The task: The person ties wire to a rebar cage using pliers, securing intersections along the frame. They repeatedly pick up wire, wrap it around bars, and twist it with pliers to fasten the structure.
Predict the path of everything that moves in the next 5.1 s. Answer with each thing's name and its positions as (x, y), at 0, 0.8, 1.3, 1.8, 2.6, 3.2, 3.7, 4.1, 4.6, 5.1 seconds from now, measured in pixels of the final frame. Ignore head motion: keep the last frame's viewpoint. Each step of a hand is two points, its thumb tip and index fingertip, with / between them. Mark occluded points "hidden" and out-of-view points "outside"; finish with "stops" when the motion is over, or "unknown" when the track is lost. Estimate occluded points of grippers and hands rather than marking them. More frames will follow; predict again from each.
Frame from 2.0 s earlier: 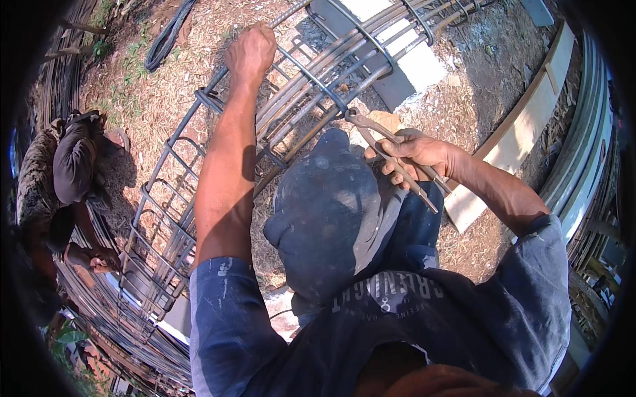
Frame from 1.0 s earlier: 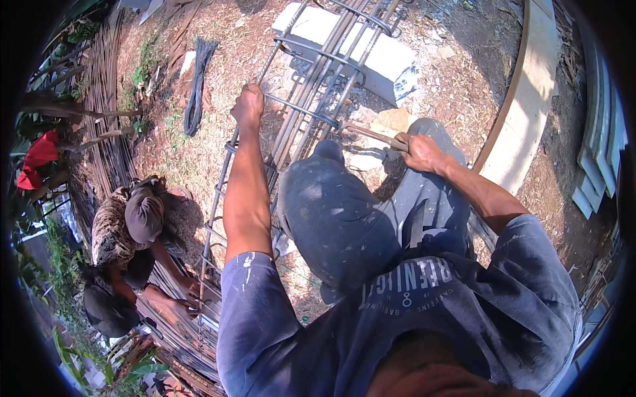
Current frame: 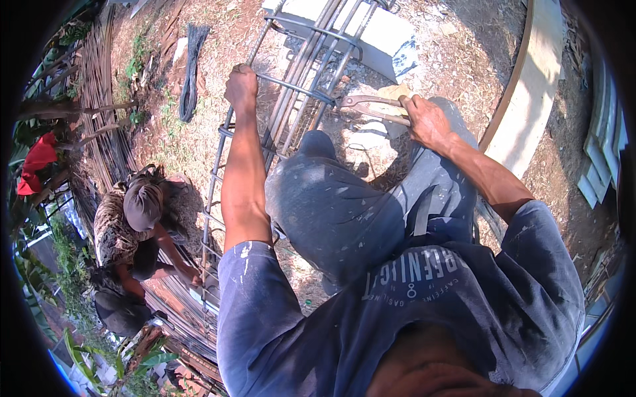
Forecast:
long metal pliers: (378, 108) (404, 103) (391, 86) (395, 134) (470, 113) (456, 84) stops
left hand: (242, 66)/(243, 73) (399, 108)/(398, 90) (397, 88)/(394, 78) (345, 67)/(327, 53) (230, 74)/(229, 72) (257, 19)/(237, 13) (501, 135)/(510, 119) (498, 144)/(501, 132) (489, 195)/(478, 184) (491, 202)/(481, 180)
right hand: (409, 119)/(404, 100) (414, 122)/(414, 96) (429, 86)/(421, 75) (399, 161)/(403, 171) (474, 136)/(482, 118) (456, 187)/(460, 194) (464, 206)/(461, 205) (471, 213)/(468, 216) (490, 219)/(484, 220) (508, 216)/(499, 225)

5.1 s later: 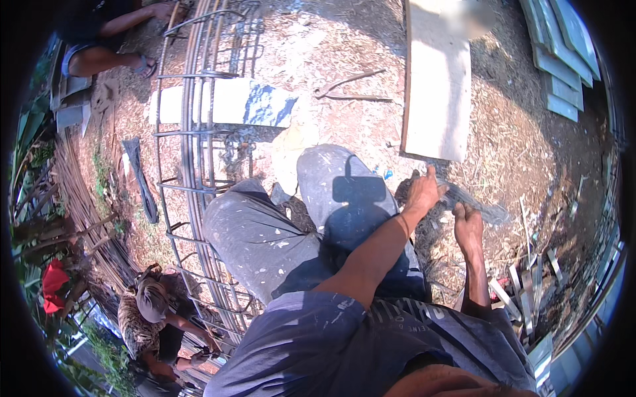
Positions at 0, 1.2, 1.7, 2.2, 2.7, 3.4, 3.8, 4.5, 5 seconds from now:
thin piece of tie wire: (447, 193) hidden hidden hidden (232, 129) (230, 102) (266, 99) (326, 15) hidden
left hand: (445, 188)/(427, 169) (198, 94)/(215, 88) (159, 114)/(164, 105) (140, 137)/(144, 132) (124, 164)/(133, 155) (161, 150)/(158, 148) (168, 130)/(165, 130) (176, 121)/(175, 117) (195, 116)/(201, 109)
right hand: (458, 203)/(455, 213) (358, 209)/(358, 200) (358, 167)/(363, 170) (346, 179)/(356, 181) (381, 97)/(386, 110) (361, 42)/(372, 61) (396, 102)/(399, 112) (376, 26)/(383, 31) (413, 19)/(407, 11)

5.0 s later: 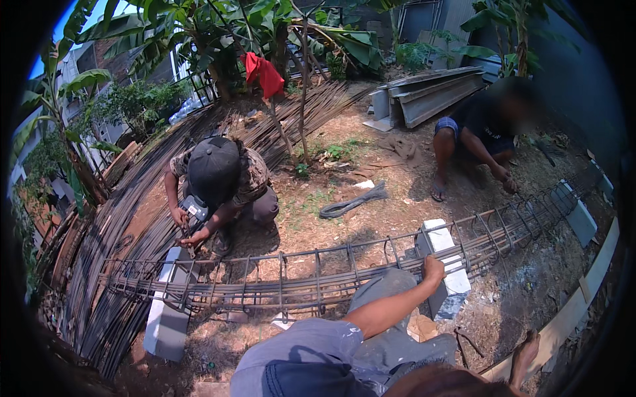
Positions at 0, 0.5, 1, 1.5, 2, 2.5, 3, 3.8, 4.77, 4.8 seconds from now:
left hand: (434, 258)/(436, 260) (465, 355)/(460, 356) (482, 336)/(481, 342) (473, 311)/(473, 310) (475, 292)/(476, 292) (478, 250)/(477, 257) (444, 230)/(448, 238) (411, 207)/(404, 194) (439, 305)/(445, 295) (437, 303)/(440, 291)
right hand: (525, 342)/(528, 336) (532, 345)/(534, 339) (518, 357)/(518, 354) (453, 363)/(455, 358) (455, 381)/(453, 380) (474, 378)/(473, 377) (489, 381)/(481, 384) (482, 380)/(481, 383) (435, 337)/(436, 328) (438, 333)/(440, 324)

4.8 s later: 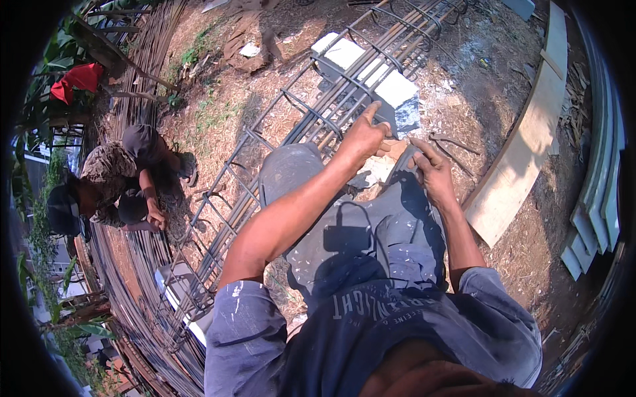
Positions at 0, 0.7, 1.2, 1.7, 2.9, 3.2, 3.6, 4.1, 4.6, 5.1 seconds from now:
thin piece of tie wire: (399, 142) (380, 110) (364, 108) (363, 112) (360, 95) (366, 99) (369, 103) (365, 107) stops
left hand: (386, 126)/(381, 108) (363, 94)/(360, 92) (361, 90)/(360, 81) (357, 90)/(354, 80) (348, 78)/(353, 77) (370, 120)/(373, 114) (368, 124)/(367, 108) (357, 113)/(356, 107) (350, 112)/(345, 109) (358, 112)/(354, 115)
right hand: (413, 158)/(409, 145) (395, 132)/(391, 120) (371, 124)/(367, 116) (373, 125)/(369, 120) (367, 111)/(368, 109) (366, 107)/(366, 104) (369, 109)/(373, 103) (362, 110)/(373, 103) stops

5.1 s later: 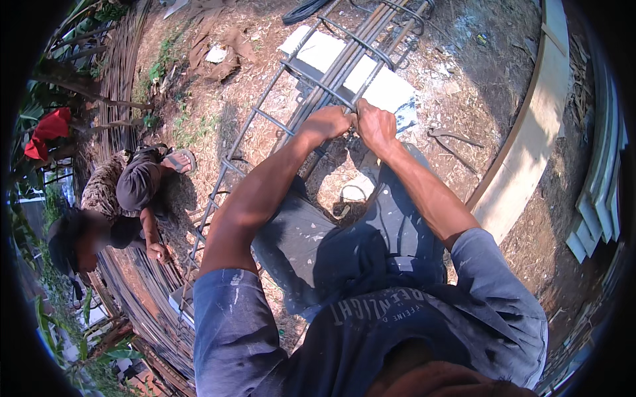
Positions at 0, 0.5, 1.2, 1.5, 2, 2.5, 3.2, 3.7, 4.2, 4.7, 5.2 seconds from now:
long metal pliers: (454, 145) (454, 145) (454, 145) (454, 145) (454, 145) (452, 144) (457, 148) (391, 163) (391, 133) (392, 128) (406, 113)
thin piece of tie wire: (353, 110) (352, 107) (369, 101) (362, 102) (362, 99) (360, 109) (357, 102) (362, 98) (365, 101) (364, 98) (374, 92)
left hand: (350, 119)/(346, 120) (341, 107)/(335, 109) (362, 116)/(360, 113) (350, 113)/(352, 96) (365, 108)/(364, 100) (354, 116)/(347, 113) (355, 94)/(355, 100) (357, 90)/(353, 97) (359, 87)/(354, 95) (357, 89)/(359, 98) (366, 85)/(363, 90)
right hand: (355, 118)/(366, 112) (358, 115)/(366, 111) (368, 112)/(375, 106) (365, 101)/(373, 108) (372, 100)/(372, 98) (443, 138)/(446, 139) (464, 155)/(468, 151) (415, 183)/(415, 167) (402, 161)/(407, 150) (407, 157)/(413, 142) (431, 138)/(419, 111)

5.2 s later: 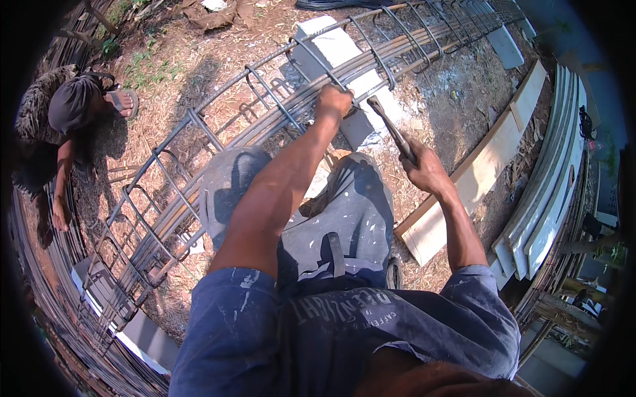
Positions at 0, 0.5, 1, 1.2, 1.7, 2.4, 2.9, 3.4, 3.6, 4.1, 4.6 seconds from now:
long metal pliers: (394, 131) (393, 117) (398, 132) (402, 126) (412, 107) (409, 140) (413, 125) (406, 105) (407, 141) (412, 113) (408, 181)
thin piece of tie wire: (356, 101) (359, 107) (359, 109) (362, 108) (367, 107) (367, 109) (365, 109) (363, 107) (365, 108) (367, 108) hidden
left hand: (354, 92)/(346, 95) (353, 93)/(346, 96) (353, 104)/(348, 98) (373, 126)/(390, 103) (403, 116)/(406, 100) (418, 144)/(435, 123) (416, 124)/(428, 102) (414, 109)/(422, 92) (420, 140)/(431, 127) (419, 122)/(427, 105) (413, 189)/(414, 175)
right hand: (405, 159)/(400, 133) (428, 135)/(396, 109) (406, 145)/(402, 139) (404, 134)/(411, 147) (441, 116)/(429, 92) (416, 147)/(419, 159) (423, 131)/(431, 121) (437, 114)/(435, 103) (417, 156)/(424, 163) (439, 125)/(443, 110) (411, 204)/(423, 208)

